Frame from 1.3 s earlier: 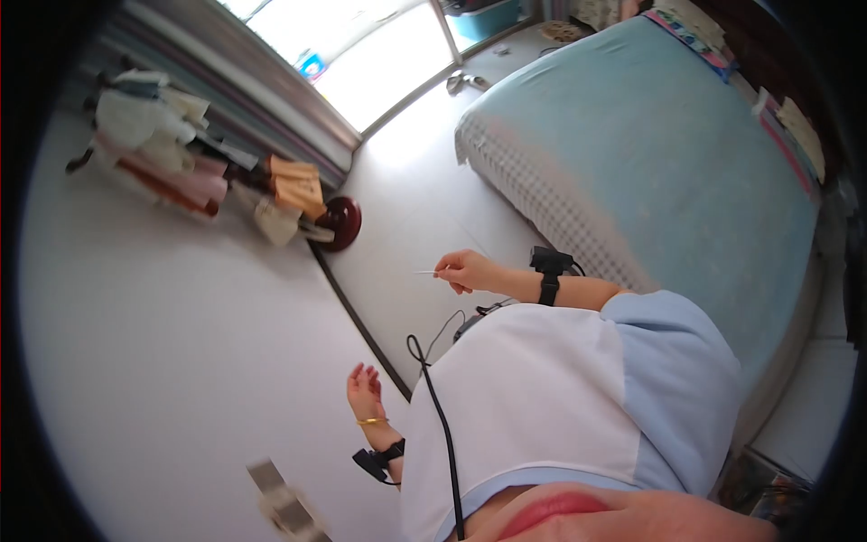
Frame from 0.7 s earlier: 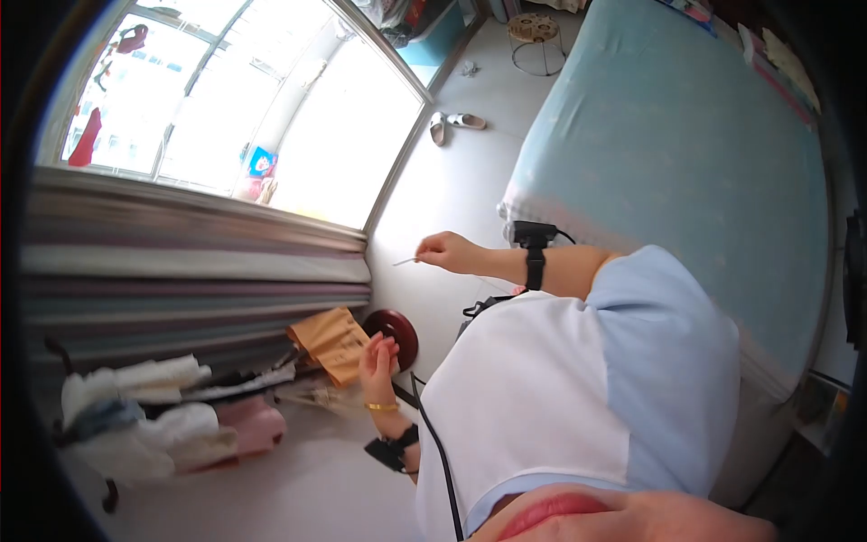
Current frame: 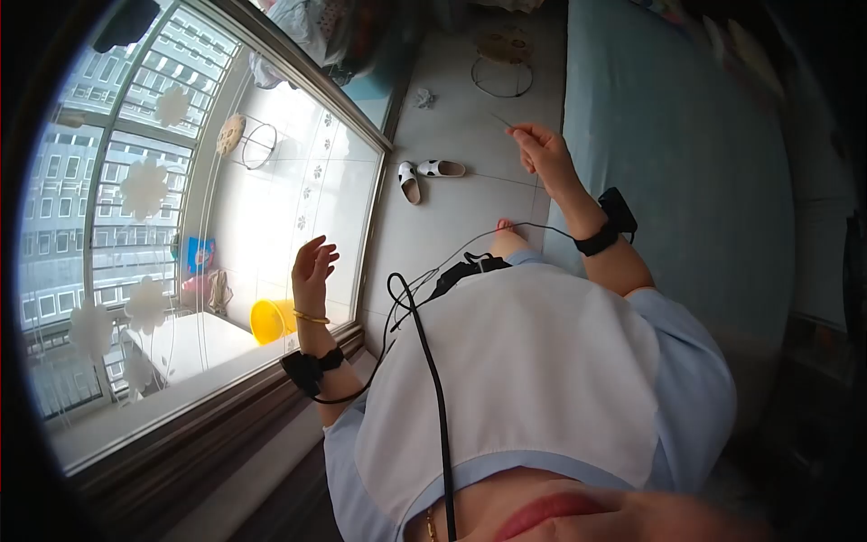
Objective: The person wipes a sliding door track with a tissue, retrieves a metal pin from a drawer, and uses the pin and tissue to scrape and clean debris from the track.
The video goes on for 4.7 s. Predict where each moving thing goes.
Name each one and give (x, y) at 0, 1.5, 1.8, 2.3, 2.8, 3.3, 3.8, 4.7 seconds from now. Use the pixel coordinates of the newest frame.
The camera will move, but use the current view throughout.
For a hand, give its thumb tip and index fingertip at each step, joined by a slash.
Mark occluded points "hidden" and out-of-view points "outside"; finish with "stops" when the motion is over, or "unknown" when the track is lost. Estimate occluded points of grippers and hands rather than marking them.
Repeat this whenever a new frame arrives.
thin metal pin: (501, 121) hidden hidden (423, 48) (425, 55) (426, 60) (421, 65) (414, 86)
left hand: (324, 250)/(324, 238) (373, 22)/(367, 23) (400, 51)/(395, 52) (430, 68)/(420, 70) (448, 71)/(440, 72) (447, 66)/(436, 66) (447, 69)/(437, 69) (444, 73)/(434, 74)
right hand: (516, 135)/(506, 136) outside (415, 32)/(415, 34) (425, 44)/(424, 46) (434, 55)/(433, 56) (428, 59)/(429, 61) (424, 63)/(424, 63) (416, 84)/(416, 85)

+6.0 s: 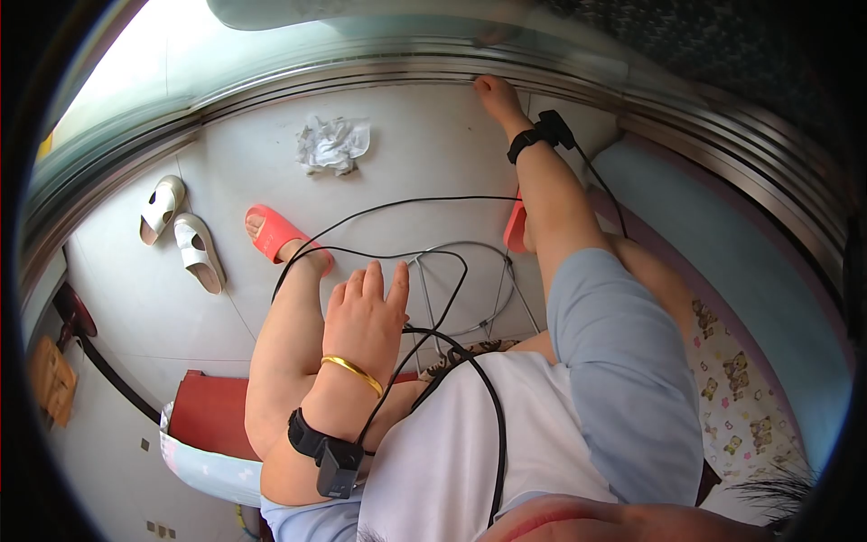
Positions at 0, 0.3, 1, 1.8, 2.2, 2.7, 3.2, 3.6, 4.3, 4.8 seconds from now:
thin metal pin: (471, 80) (452, 77) (437, 77) (438, 79) (438, 80) (416, 77) (414, 89) (416, 77) (376, 81) (392, 84)
left hand: (399, 312)/(400, 266) (399, 312)/(401, 264) (397, 307)/(398, 260) (392, 299)/(393, 253) (393, 300)/(394, 254) (393, 300)/(394, 253) (391, 298)/(392, 251) (390, 299)/(390, 253) (379, 294)/(378, 247) (384, 303)/(383, 256)
right hand: (478, 83)/(475, 83) (458, 80)/(456, 80) (446, 84)/(445, 83) (409, 108)/(408, 111) (443, 87)/(445, 90) (420, 79)/(419, 79) (419, 96)/(420, 97) (420, 82)/(420, 83) (380, 88)/(383, 91) (399, 87)/(399, 89)

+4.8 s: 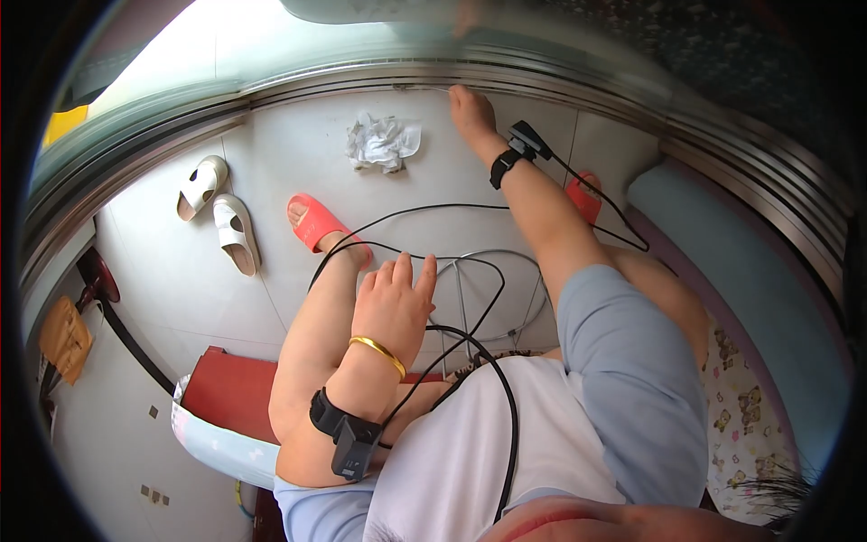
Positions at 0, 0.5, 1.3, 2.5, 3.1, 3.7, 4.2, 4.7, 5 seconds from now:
thin metal pin: (446, 89) (413, 82) (413, 82) (414, 84) (423, 85) (393, 89) (413, 82) (417, 83) (410, 84)
left hand: (426, 302)/(430, 257) (417, 302)/(420, 254) (409, 309)/(410, 261) unknown
right hand: (453, 93)/(453, 95) (417, 84)/(419, 85) (420, 84)/(422, 84) (417, 87)/(418, 86) (428, 86)/(429, 85) (401, 88)/(401, 87) (419, 83)/(420, 82) (421, 83)/(423, 83) (412, 84)/(412, 83)

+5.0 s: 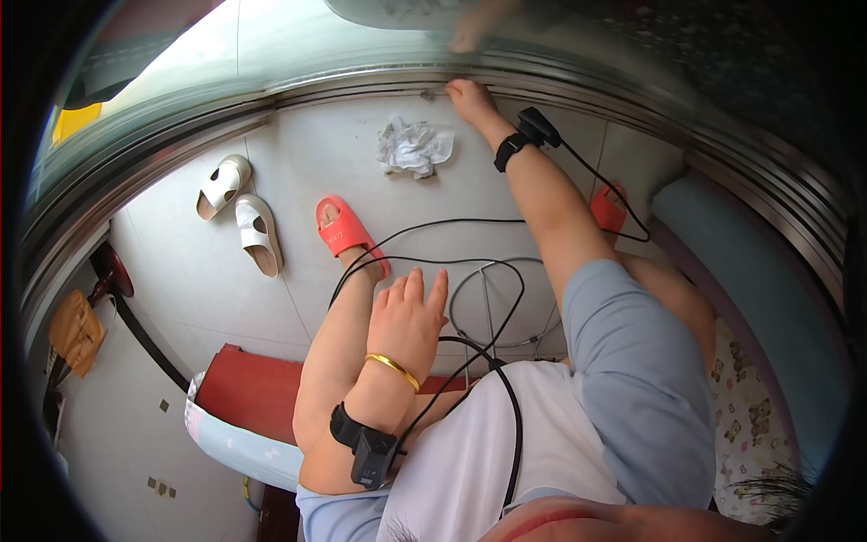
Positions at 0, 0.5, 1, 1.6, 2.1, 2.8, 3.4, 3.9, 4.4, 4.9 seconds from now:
thin metal pin: (443, 89) (506, 97) (518, 86) (491, 85) (455, 84) (442, 82) (428, 87) (307, 95) (280, 101) (333, 88)
left hand: (439, 315)/(441, 271) (449, 317)/(452, 273) (460, 313)/(465, 270) (454, 315)/(460, 272) (452, 316)/(457, 274) (450, 314)/(455, 272) (440, 331)/(445, 281) (361, 358)/(356, 316) (330, 371)/(313, 324) (344, 381)/(329, 334)
right hand: (445, 90)/(445, 89) (514, 105)/(513, 106) (522, 91)/(522, 94) (494, 84)/(493, 87) (456, 84)/(453, 84) (446, 86)/(446, 86) (434, 93)/(434, 93) (319, 101)/(315, 98) (291, 106)/(292, 104) (347, 92)/(348, 93)

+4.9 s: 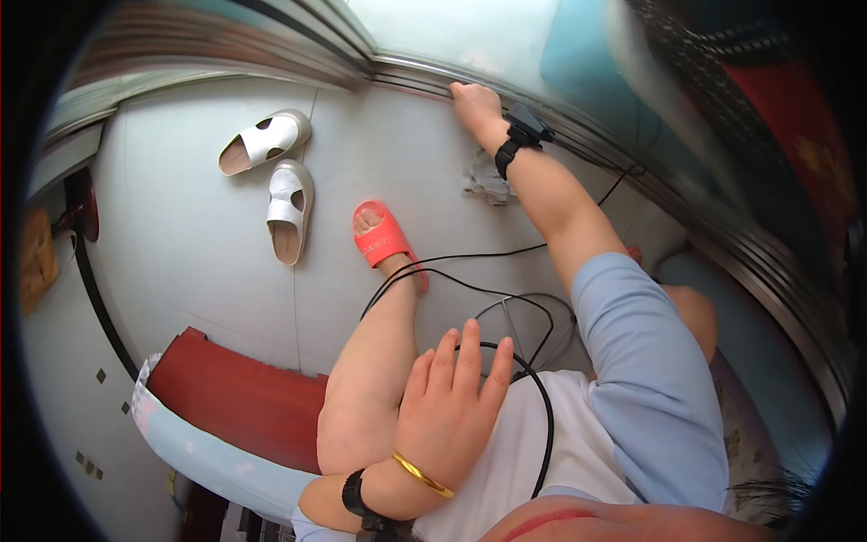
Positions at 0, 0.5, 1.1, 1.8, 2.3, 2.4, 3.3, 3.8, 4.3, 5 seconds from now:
thin metal pin: (446, 87) (541, 122) (611, 163) (616, 164) (596, 155) (592, 154) (586, 150) (580, 146) (590, 151) (569, 146)
left hand: (483, 397)/(503, 344) (550, 386)/(573, 342) (584, 357)/(600, 314) (601, 339)/(606, 299) (590, 335)/(595, 296) (590, 327)/(593, 291) (582, 150)/(570, 152) (585, 172)/(566, 139) (592, 303)/(597, 271) (593, 349)/(611, 314)
right hand: (460, 97)/(458, 98) (551, 135)/(547, 133) (617, 171)/(614, 167) (619, 168)/(617, 162) (603, 157)/(598, 152) (599, 154)/(594, 150) (594, 149)/(588, 147) (590, 148)/(583, 145) (595, 150)/(589, 149) (582, 154)/(576, 150)

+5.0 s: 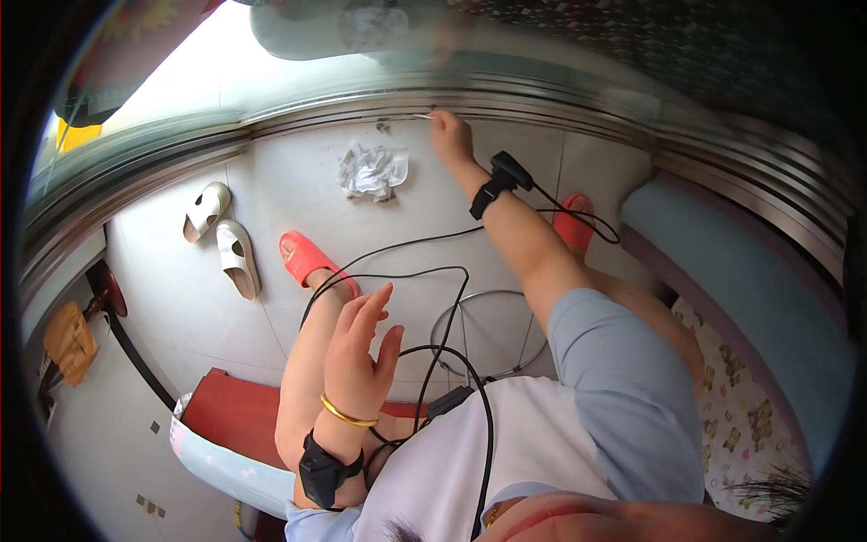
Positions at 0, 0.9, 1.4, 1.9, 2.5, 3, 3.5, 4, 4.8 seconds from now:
thin metal pin: (421, 115) (419, 112) (446, 106) (430, 106) (438, 108) (415, 104) (438, 107) (430, 116) (263, 133)
left hand: (394, 332)/(390, 289) (403, 325)/(401, 280) (400, 326)/(398, 282) (395, 322)/(392, 277) (393, 328)/(390, 286) (387, 324)/(384, 280) (388, 325)/(385, 282) (387, 333)/(381, 292) (281, 377)/(261, 337)
right hand: (438, 116)/(435, 115) (431, 110)/(429, 108) (453, 106)/(451, 105) (434, 106)/(429, 110) (446, 110)/(444, 110) (413, 106)/(407, 111) (446, 109)/(442, 110) (438, 116)/(439, 115) (265, 133)/(269, 132)

